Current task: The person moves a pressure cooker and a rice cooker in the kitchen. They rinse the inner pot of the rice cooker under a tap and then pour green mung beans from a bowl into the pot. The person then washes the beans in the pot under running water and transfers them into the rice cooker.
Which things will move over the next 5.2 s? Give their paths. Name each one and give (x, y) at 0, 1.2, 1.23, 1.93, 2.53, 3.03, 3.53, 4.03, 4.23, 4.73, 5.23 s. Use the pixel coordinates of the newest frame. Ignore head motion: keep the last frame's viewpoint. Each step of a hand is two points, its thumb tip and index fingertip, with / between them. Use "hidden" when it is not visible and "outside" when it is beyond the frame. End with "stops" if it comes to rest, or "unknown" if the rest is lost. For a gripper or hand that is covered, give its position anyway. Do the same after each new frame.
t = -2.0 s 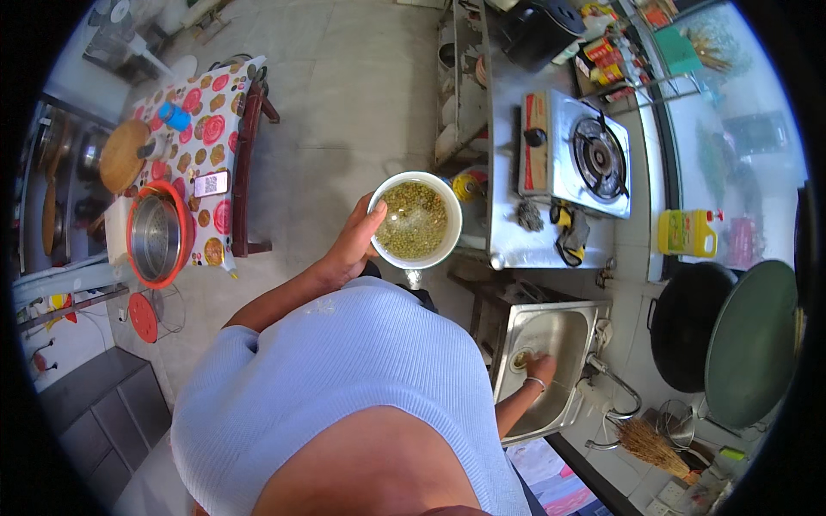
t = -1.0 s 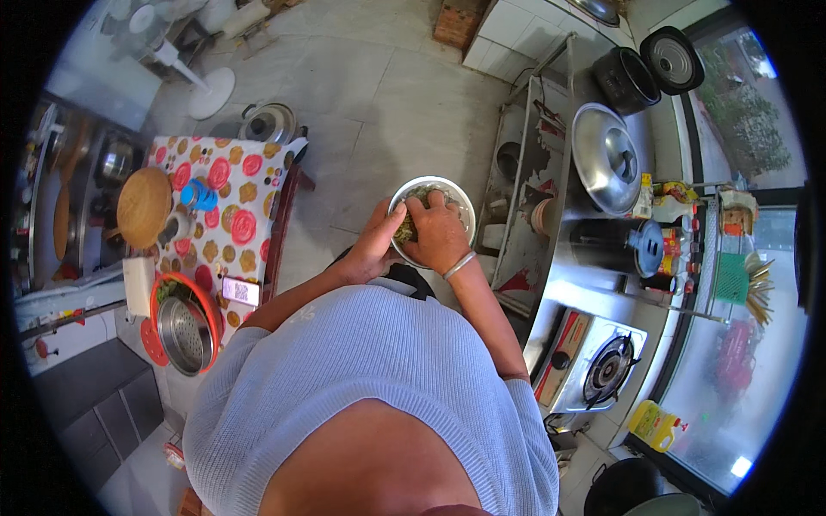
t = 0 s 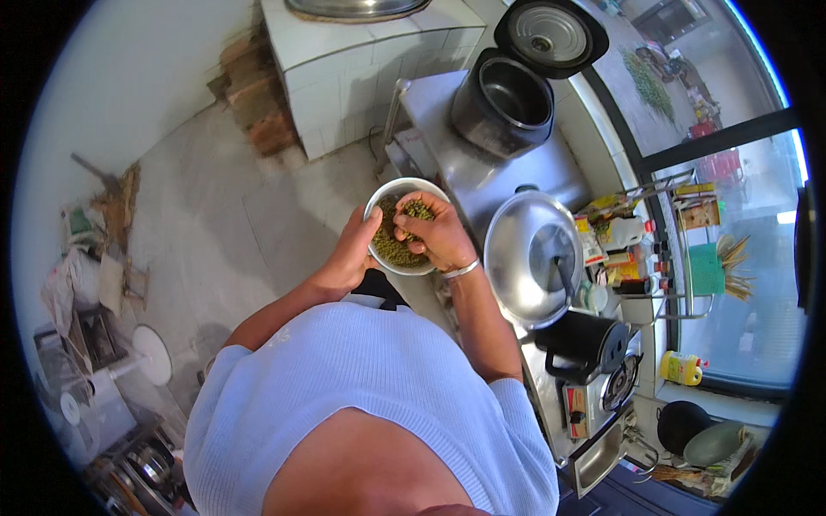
white bowl: (408, 227) (474, 73) (473, 72) (476, 70) (486, 75) (485, 74) (482, 74) (477, 67) stops
green mung beans: (416, 212) (511, 118) (509, 117) (471, 70) (482, 73) (486, 65) (507, 52) (512, 125) (473, 66) (468, 62) (461, 64)
left hand: (376, 209)/(389, 207) (459, 47)/(458, 64) (458, 47)/(457, 62) (461, 46)/(459, 61) (469, 49)/(468, 65) (469, 49)/(466, 67) (467, 50)/(465, 65) (459, 44)/(458, 59) stops
right hand: (398, 222)/(399, 209) (505, 116)/(513, 111) (503, 117)/(511, 110) (514, 67)/(514, 63) (459, 78)/(463, 65) (471, 64)/(473, 62) (495, 51)/(496, 49) (505, 127)/(512, 119) (514, 113)/(517, 105) (466, 70)/(473, 52) (452, 67)/(452, 58)

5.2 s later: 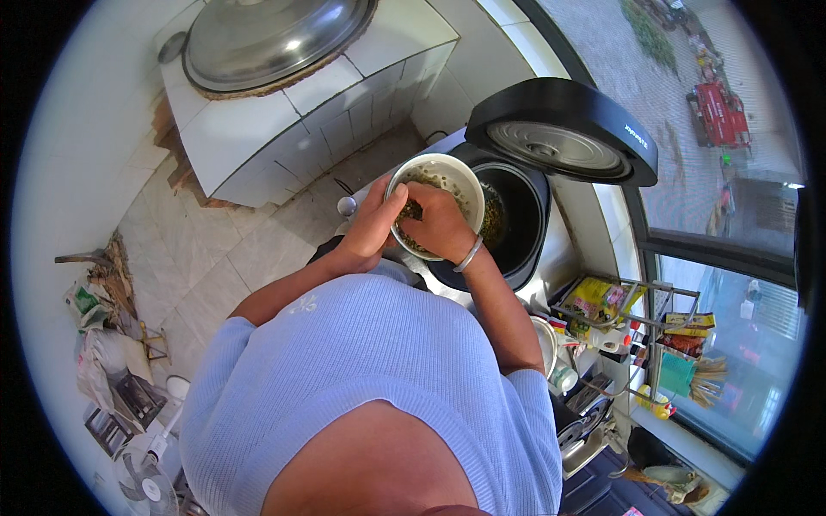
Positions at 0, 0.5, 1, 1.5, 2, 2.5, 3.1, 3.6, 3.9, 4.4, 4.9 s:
white bowl: (435, 206) (439, 213) (437, 212) (438, 213) (450, 210) (451, 213) (448, 215) (444, 214) (446, 217) (457, 216) (459, 217)
green mung beans: (413, 209) (433, 199) (532, 211) (500, 215) (428, 200) (431, 212) (498, 203) (439, 216) (440, 219) (450, 204) (454, 205)
left hand: (400, 185)/(409, 176) (403, 189)/(412, 181) (402, 188)/(408, 177) (403, 187)/(411, 180) (415, 184)/(424, 179) (418, 187)/(423, 181) (417, 187)/(424, 180) (410, 190)/(416, 182) (412, 191)/(419, 184) (423, 190)/(433, 183) (428, 189)/(433, 186)
right hand: (400, 220)/(400, 195) (417, 202)/(416, 194) (515, 207)/(518, 200) (499, 221)/(507, 207) (419, 222)/(421, 191) (417, 219)/(416, 207) (481, 203)/(479, 196) (493, 218)/(497, 205) (483, 213)/(486, 204) (419, 229)/(427, 215) (420, 225)/(419, 222)

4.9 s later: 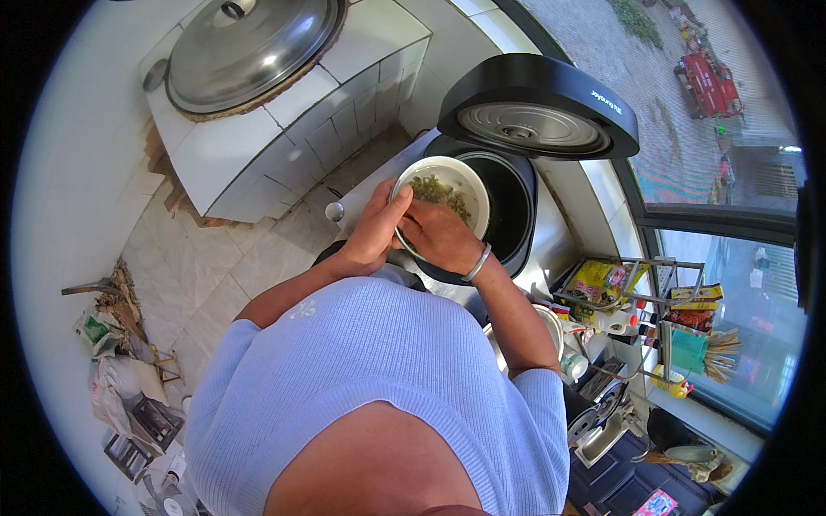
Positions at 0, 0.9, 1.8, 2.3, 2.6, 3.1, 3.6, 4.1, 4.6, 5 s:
white bowl: (440, 210) (440, 208) (441, 207) (444, 204) (445, 205) (459, 209) (458, 212) (445, 204) (444, 209) (449, 213)
green mung beans: (434, 199) (522, 210) (417, 218) (436, 196) (438, 200) (450, 201) (447, 216) (440, 207) (439, 210) (426, 214)
left hand: (404, 185)/(413, 183) (405, 184)/(411, 178) (402, 183)/(409, 177) (404, 178)/(419, 175) (405, 178)/(421, 177) (424, 182)/(433, 182) (425, 184)/(434, 183) (405, 179)/(416, 175) (408, 184)/(418, 181) (412, 187)/(422, 184)
right hand: (400, 222)/(400, 219) (518, 179)/(510, 187) (419, 208)/(423, 186) (417, 235)/(420, 232) (417, 240)/(426, 239) (427, 238)/(439, 240) (453, 203)/(461, 212) (483, 203)/(483, 203) (475, 194)/(475, 187) (424, 218)/(428, 204)

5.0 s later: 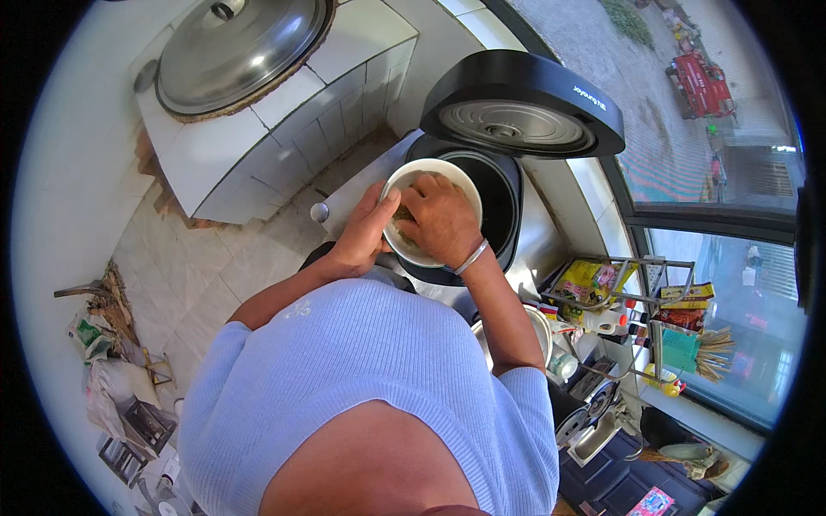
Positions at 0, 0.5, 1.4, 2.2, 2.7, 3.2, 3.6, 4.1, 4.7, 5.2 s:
white bowl: (431, 213) (426, 206) (439, 202) (430, 192) (430, 192) (430, 199) (433, 202) (431, 197) stops
green mung beans: (408, 214) (418, 201) (427, 196) (422, 192) (420, 190) (410, 198) (411, 205) (426, 192) stops
left hand: (393, 187)/(404, 184) (386, 182)/(398, 181) (400, 174)/(414, 180) (391, 167)/(405, 165) (390, 167)/(403, 163) (391, 175)/(401, 172) (395, 178)/(403, 177) (392, 172)/(405, 172) stops
right hand: (406, 218)/(410, 204) (415, 241)/(416, 238) (412, 244)/(429, 240) (473, 206)/(476, 210) (461, 212)/(456, 203) (419, 202)/(422, 186) (407, 221)/(408, 214) (417, 235)/(421, 238) (399, 240)/(426, 233) (486, 206)/(486, 215)

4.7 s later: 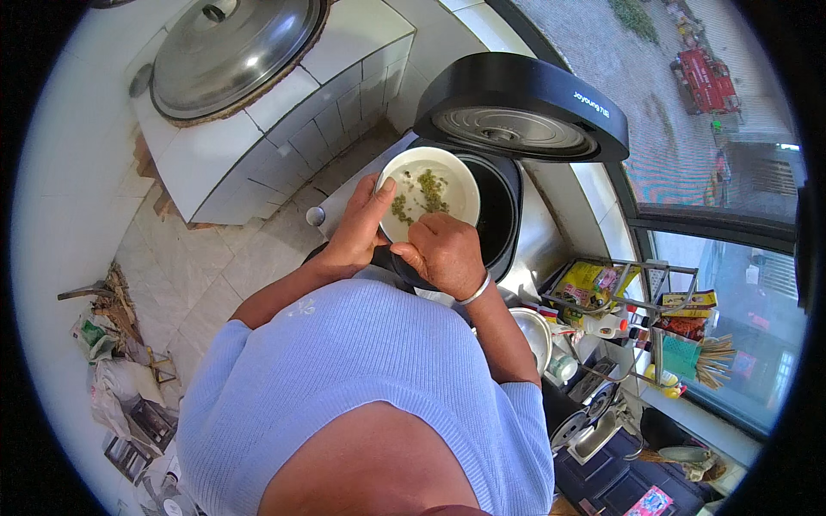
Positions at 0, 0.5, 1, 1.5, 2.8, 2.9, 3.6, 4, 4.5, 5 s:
right hand: (391, 252)/(420, 243) (484, 212)/(484, 221) (451, 214)/(456, 204) (414, 230)/(421, 226) (405, 251)/(433, 245) (405, 251)/(435, 246) (464, 225)/(464, 222) (428, 205)/(432, 188) (402, 227)/(400, 213) (411, 252)/(413, 248)

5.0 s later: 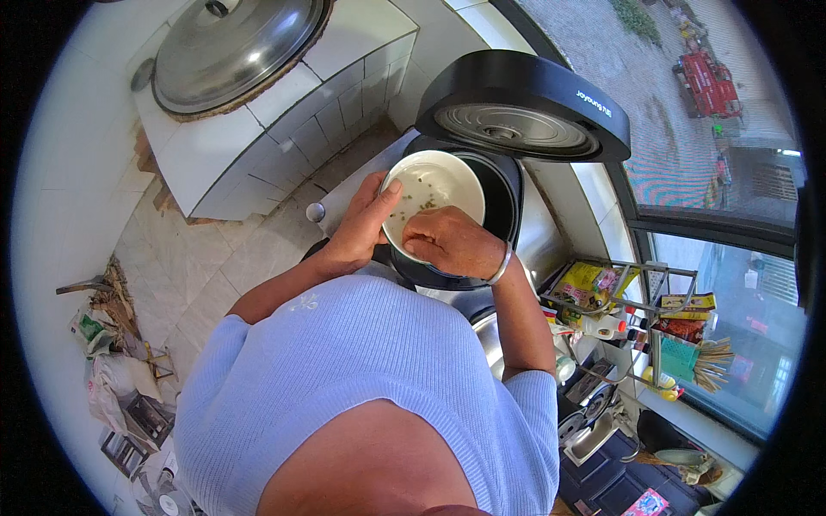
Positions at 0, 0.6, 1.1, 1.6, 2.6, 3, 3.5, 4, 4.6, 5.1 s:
green mung beans: (422, 204) (433, 201) (435, 198) (428, 195) (418, 212) (412, 208) (405, 198) (404, 188) (402, 200) hidden
right hand: (411, 248)/(413, 245) (421, 261)/(424, 250) (454, 249)/(454, 245) (486, 234)/(488, 221) (419, 244)/(423, 245) (429, 262)/(425, 252) (441, 260)/(437, 250) (473, 253)/(467, 238) (420, 199)/(416, 178) (401, 238)/(397, 231)

